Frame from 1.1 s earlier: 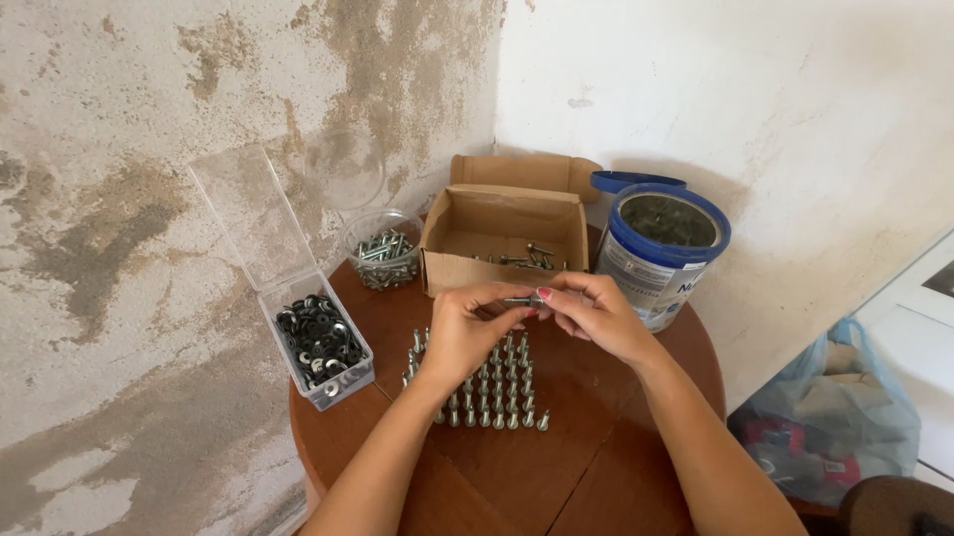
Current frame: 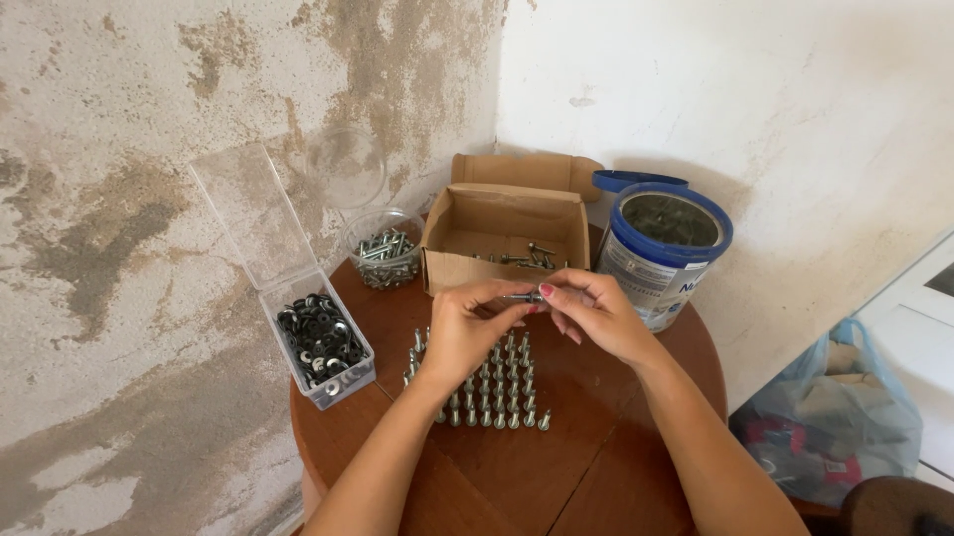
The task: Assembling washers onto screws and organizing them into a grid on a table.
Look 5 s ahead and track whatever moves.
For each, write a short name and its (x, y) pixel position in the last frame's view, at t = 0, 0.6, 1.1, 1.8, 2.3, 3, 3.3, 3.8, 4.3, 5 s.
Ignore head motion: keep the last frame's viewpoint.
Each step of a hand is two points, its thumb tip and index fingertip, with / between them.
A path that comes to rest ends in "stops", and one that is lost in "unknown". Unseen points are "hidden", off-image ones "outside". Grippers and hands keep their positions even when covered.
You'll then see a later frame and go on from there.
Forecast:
left hand: (535, 310)/(535, 286) (536, 313)/(537, 288) (528, 306)/(530, 284) (531, 308)/(532, 284) (533, 309)/(536, 287) (533, 309)/(535, 289) (536, 311)/(535, 290) (526, 295)/(523, 270) (522, 292)/(515, 273) (534, 297)/(508, 247)
right hand: (544, 286)/(534, 300) (543, 290)/(537, 313) (542, 301)/(536, 291) (541, 291)/(531, 299) (541, 295)/(534, 303) (540, 303)/(535, 298) (542, 294)/(534, 306) (524, 317)/(505, 303) (526, 306)/(508, 290) (540, 297)/(523, 285)

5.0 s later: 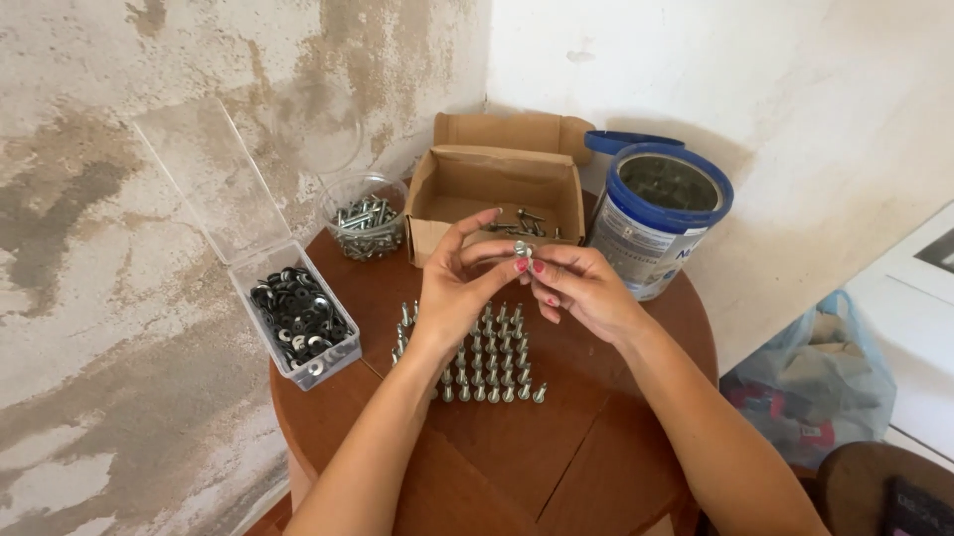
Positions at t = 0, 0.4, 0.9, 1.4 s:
left hand: (526, 265)/(499, 212) (529, 267)/(505, 214) (528, 262)/(511, 219) (538, 269)/(526, 227)
right hand: (532, 265)/(514, 252) (525, 276)/(518, 263) (528, 268)/(517, 278) (517, 288)/(520, 271)

